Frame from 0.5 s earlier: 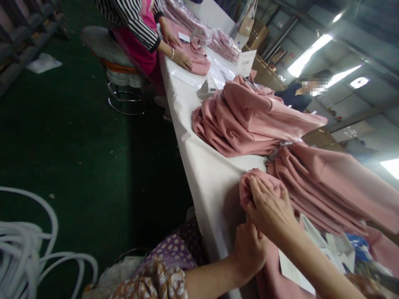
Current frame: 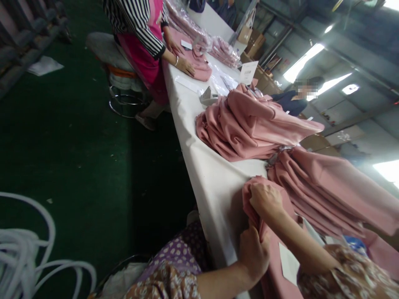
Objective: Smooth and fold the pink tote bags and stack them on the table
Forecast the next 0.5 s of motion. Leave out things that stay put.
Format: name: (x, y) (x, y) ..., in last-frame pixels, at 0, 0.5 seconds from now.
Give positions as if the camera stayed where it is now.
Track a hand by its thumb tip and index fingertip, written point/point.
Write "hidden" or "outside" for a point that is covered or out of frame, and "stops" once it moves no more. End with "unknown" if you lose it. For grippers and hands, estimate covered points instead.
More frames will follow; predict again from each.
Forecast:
pink tote bag with hang tags: (274, 245) (267, 241)
left hand: (264, 236)/(258, 226) (256, 231)/(246, 223)
right hand: (256, 192)/(252, 195) (255, 182)/(254, 188)

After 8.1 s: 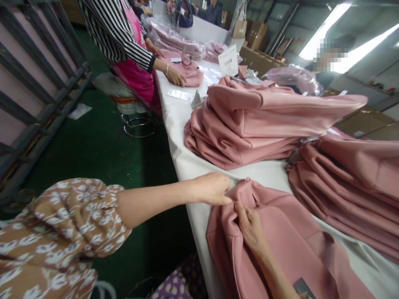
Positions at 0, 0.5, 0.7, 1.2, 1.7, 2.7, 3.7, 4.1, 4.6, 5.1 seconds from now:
pink tote bag with hang tags: (284, 256) (285, 255) (283, 251) (278, 244) (277, 243) (278, 248) (274, 246) (280, 254) outside outside
left hand: (230, 206)/(222, 205) (228, 207)/(226, 211) (208, 195)/(209, 200) (225, 205)/(225, 204) (216, 202)/(218, 203) (232, 209)/(229, 210) (231, 195)/(227, 186) (248, 206)/(248, 181) (234, 251)/(245, 221) unknown
right hand: (237, 203)/(237, 221) (236, 204)/(235, 221) (237, 206)/(237, 220) (239, 206)/(236, 215) (235, 214)/(231, 204) (240, 227)/(234, 208) (242, 225)/(231, 209) (238, 227)/(231, 209) unknown

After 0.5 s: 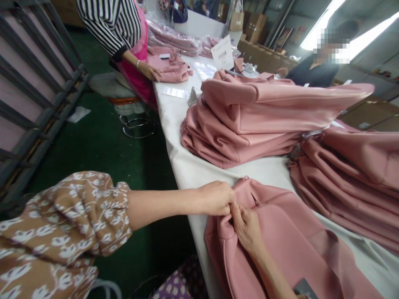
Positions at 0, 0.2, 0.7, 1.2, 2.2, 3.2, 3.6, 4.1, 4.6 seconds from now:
pink tote bag with hang tags: (286, 256) (283, 252) (277, 244) (277, 243) (278, 249) (274, 246) (280, 254) outside outside
left hand: (226, 206)/(224, 210) (205, 195)/(206, 200) (222, 204)/(222, 203) (213, 202)/(215, 202) (230, 208)/(227, 209) (229, 193)/(225, 185) (245, 206)/(245, 179) (233, 251)/(243, 220) unknown
right hand: (233, 203)/(234, 220) (235, 205)/(235, 219) (237, 205)/(234, 214) (233, 213)/(228, 203) (238, 226)/(232, 207) (240, 225)/(229, 208) (236, 227)/(229, 208) unknown

